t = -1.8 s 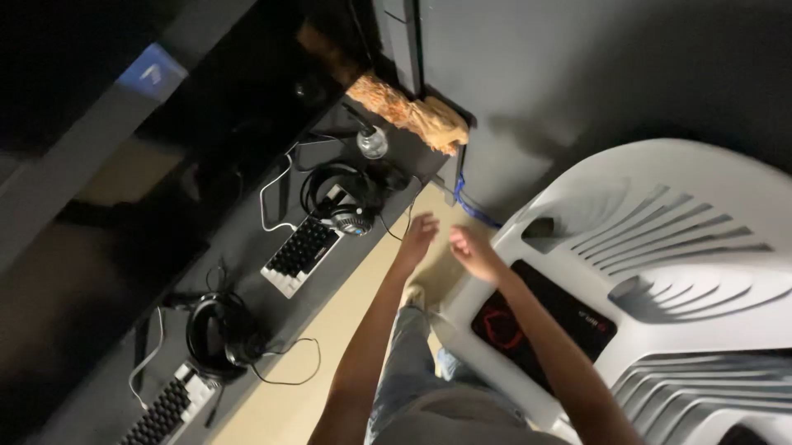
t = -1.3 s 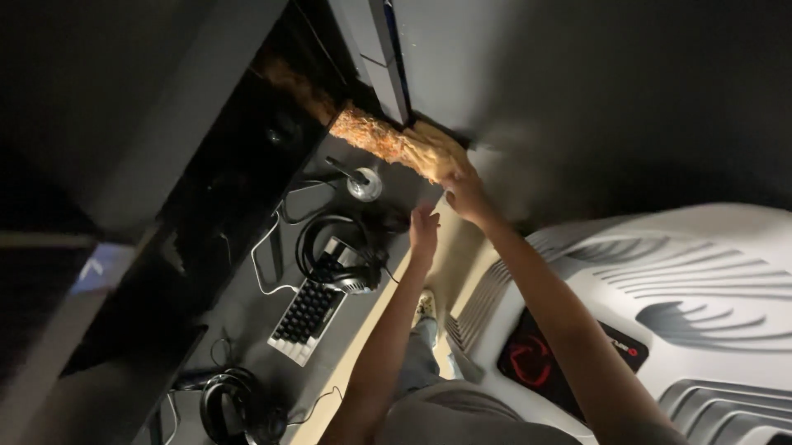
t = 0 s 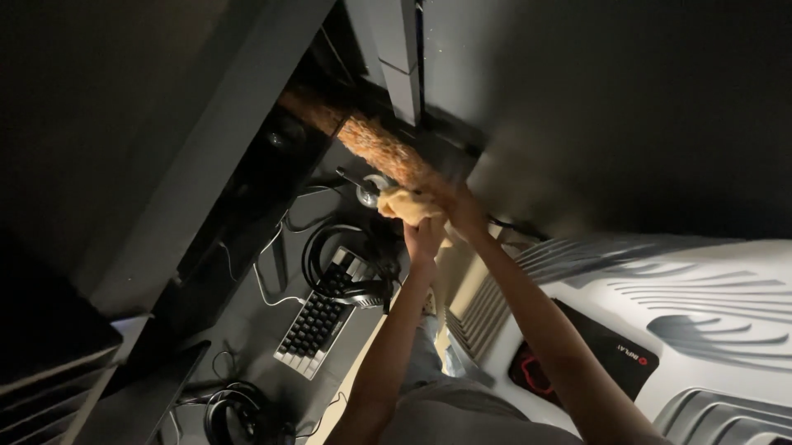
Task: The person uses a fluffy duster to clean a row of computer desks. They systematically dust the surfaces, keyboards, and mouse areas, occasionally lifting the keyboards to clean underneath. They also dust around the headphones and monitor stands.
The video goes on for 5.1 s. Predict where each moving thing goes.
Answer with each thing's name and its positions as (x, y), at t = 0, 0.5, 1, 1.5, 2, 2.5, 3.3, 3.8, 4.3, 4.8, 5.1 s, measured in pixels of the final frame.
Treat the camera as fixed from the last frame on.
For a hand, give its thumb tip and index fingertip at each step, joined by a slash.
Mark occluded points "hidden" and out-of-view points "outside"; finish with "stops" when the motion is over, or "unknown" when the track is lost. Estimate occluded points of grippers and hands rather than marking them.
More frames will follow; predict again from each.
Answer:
orange and white fluffy duster: (398, 161) (450, 195) (460, 200) (499, 222) (547, 390) outside outside outside outside outside outside
tan cloth: (408, 204) (427, 201) (414, 193) (413, 198) (413, 198) (413, 198) hidden hidden hidden hidden hidden
left hand: (412, 214)/(424, 206) (452, 232)/(416, 204) (443, 216)/(412, 194) (492, 300)/(485, 272) outside/(537, 425) outside outside outside outside outside outside
right hand: (439, 196)/(450, 186) (490, 259)/(496, 260) (502, 288)/(510, 275) (525, 323)/(515, 316) outside outside outside outside outside outside outside

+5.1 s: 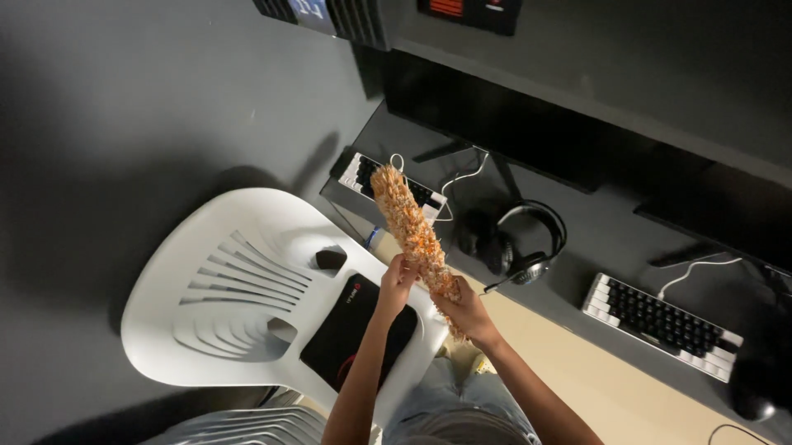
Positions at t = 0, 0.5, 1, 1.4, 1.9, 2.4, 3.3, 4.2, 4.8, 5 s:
orange and white fluffy duster: (418, 242) (411, 245) (427, 205) (397, 178) (379, 194) (452, 197) (449, 204) (343, 148) (410, 143) (406, 221)
black and white keyboard: (375, 183) (375, 183) (375, 183) (375, 183) (396, 185) (392, 182) (385, 136) (381, 161) (374, 167) (376, 172)
left hand: (416, 265)/(415, 256) (408, 271)/(407, 263) (400, 241)/(392, 227) (352, 192)/(348, 195) (364, 184)/(343, 178) (385, 191)/(391, 160) (395, 160)/(372, 121) (396, 182)/(387, 134) (388, 188)/(380, 140) (387, 193)/(382, 143)
right hand: (435, 297)/(439, 283) (426, 291)/(435, 288) (442, 263)/(448, 261) (419, 231)/(419, 227) (417, 245)/(419, 238) (455, 259)/(456, 257) (450, 270)/(451, 268) (407, 228)/(408, 220) (433, 215)/(427, 212) (424, 222)/(420, 219)

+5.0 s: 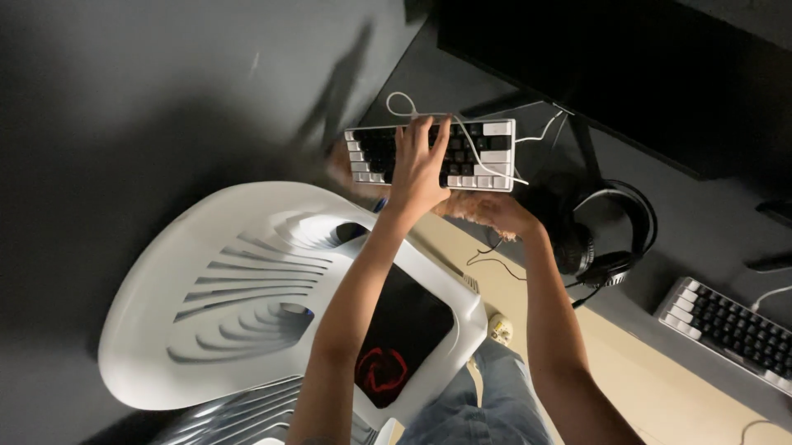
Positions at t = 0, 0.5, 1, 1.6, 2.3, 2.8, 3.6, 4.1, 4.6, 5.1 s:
orange and white fluffy duster: (452, 204) (416, 102) (461, 90) (465, 94) (458, 91) (506, 107) (514, 184) (543, 208) (557, 234) (661, 262)
black and white keyboard: (432, 155) (437, 154) (444, 148) (441, 148) (451, 149) (450, 157) (439, 158) (430, 162) (429, 153) (428, 155)
left hand: (444, 183)/(448, 116) (448, 181)/(450, 116) (457, 174)/(455, 107) (453, 177)/(450, 109) (465, 183)/(462, 109) (457, 191)/(464, 122) (448, 184)/(465, 124) (432, 187)/(464, 146) (439, 171)/(470, 139) (560, 239)/(560, 223)
right hand: (475, 208)/(469, 202) (455, 185)/(453, 179) (456, 137)/(450, 116) (471, 140)/(452, 111) (465, 159)/(462, 143) (471, 180)/(474, 178) (495, 257)/(504, 247) (538, 269)/(533, 262) (564, 293)/(552, 279) (666, 338)/(648, 338)

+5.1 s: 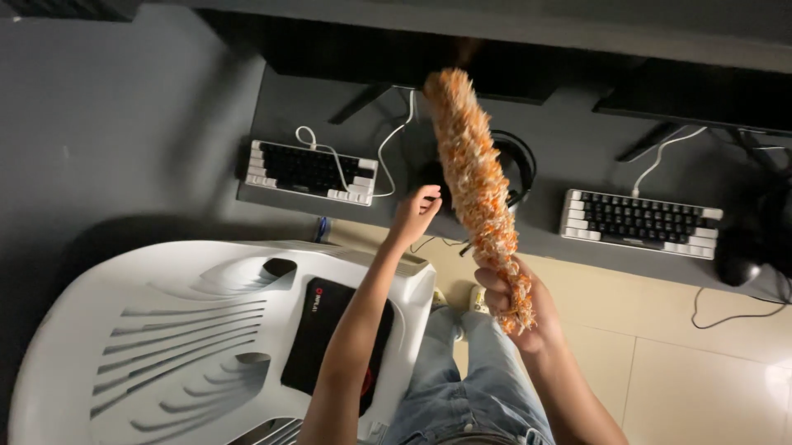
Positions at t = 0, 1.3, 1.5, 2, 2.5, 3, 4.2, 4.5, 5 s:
orange and white fluffy duster: (479, 192) (498, 217) (495, 215) (455, 210) (464, 202) (436, 187) (462, 179) (459, 187) (542, 187)
black computer mouse: (429, 179) (434, 187) (428, 192) (392, 171) (407, 192) (379, 165) (407, 191) (410, 195) (409, 199)
left hand: (440, 201)/(438, 187) (443, 206)/(426, 171) (439, 208)/(419, 176) (407, 189)/(384, 165) (419, 208)/(397, 180) (395, 182)/(365, 159) (420, 206)/(399, 177) (424, 209)/(401, 177) (501, 218)/(475, 180)
right hand: (509, 253)/(492, 259) (532, 277)/(516, 260) (524, 272)/(511, 262) (495, 268)/(495, 262) (494, 268)/(494, 258) (471, 246)/(475, 238) (476, 256)/(479, 247) (483, 260)/(485, 247) (561, 249)/(549, 236)

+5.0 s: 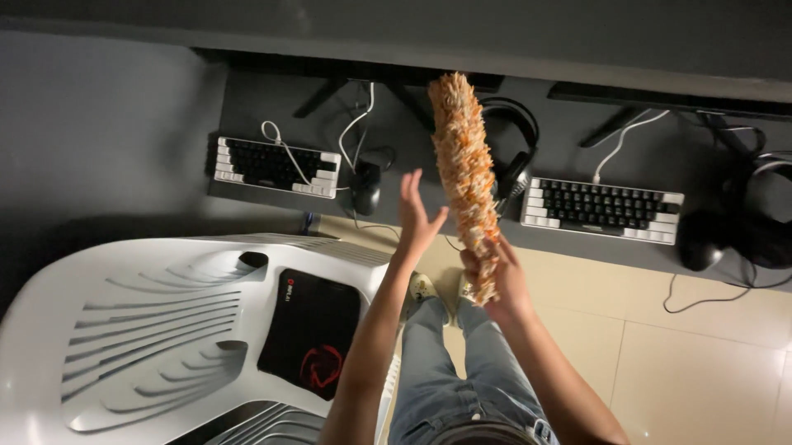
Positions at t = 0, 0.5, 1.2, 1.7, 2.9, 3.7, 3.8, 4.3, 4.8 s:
orange and white fluffy duster: (469, 179) (569, 199) (460, 186) (491, 155) (527, 138) (503, 174) (534, 169) (541, 211) (608, 221)
black headset with microphone: (510, 148) (495, 155) (405, 202) (411, 200) (414, 178) (422, 167) stops
left hand: (446, 209)/(416, 172) (502, 203)/(484, 159) (414, 257)/(375, 227) (419, 252)/(381, 222) (424, 229)/(387, 198) (432, 215)/(406, 175) (424, 215)/(404, 178) (510, 239)/(518, 227) (552, 240)/(561, 196)
right hand: (487, 240)/(477, 228) (581, 261)/(570, 251) (500, 251)/(500, 242) (493, 220)/(501, 207) (485, 190)/(490, 179) (536, 241)/(541, 227) (546, 241)/(548, 232) (564, 287)/(569, 271) (599, 321)/(610, 312)

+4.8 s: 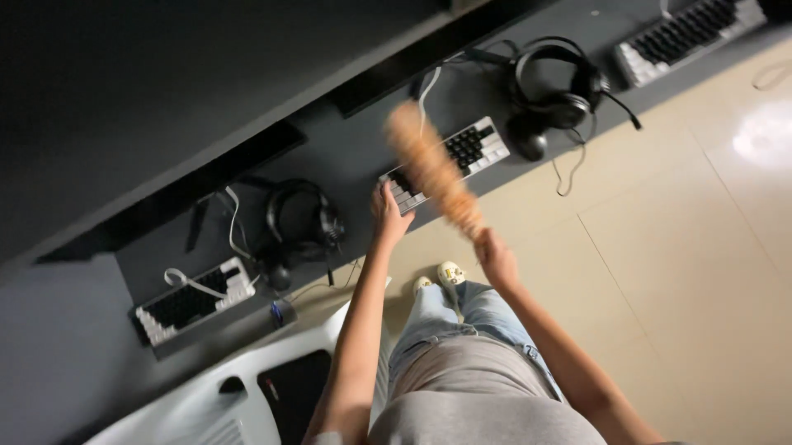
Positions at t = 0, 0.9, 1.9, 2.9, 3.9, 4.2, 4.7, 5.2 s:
orange and white fluffy duster: (434, 173) (544, 192) (381, 166) (481, 116) (502, 160) (489, 172) (570, 124) (626, 67)
black and white keyboard: (448, 162) (451, 162) (431, 146) (421, 155) (427, 163) (423, 163) (429, 163) (439, 164)
left hand: (413, 211)/(390, 179) (430, 204)/(405, 163) (419, 211)/(391, 176) (414, 215)/(388, 186) (408, 209)/(381, 172) (401, 211)/(376, 170) (427, 198)/(395, 162) (572, 138)/(550, 103)
right hand: (482, 246)/(484, 233) (537, 266)/(541, 260) (454, 213)/(453, 203) (493, 178)/(497, 173) (515, 229)/(517, 221) (502, 241)/(504, 231) (573, 211)/(572, 200) (663, 149)/(659, 140)

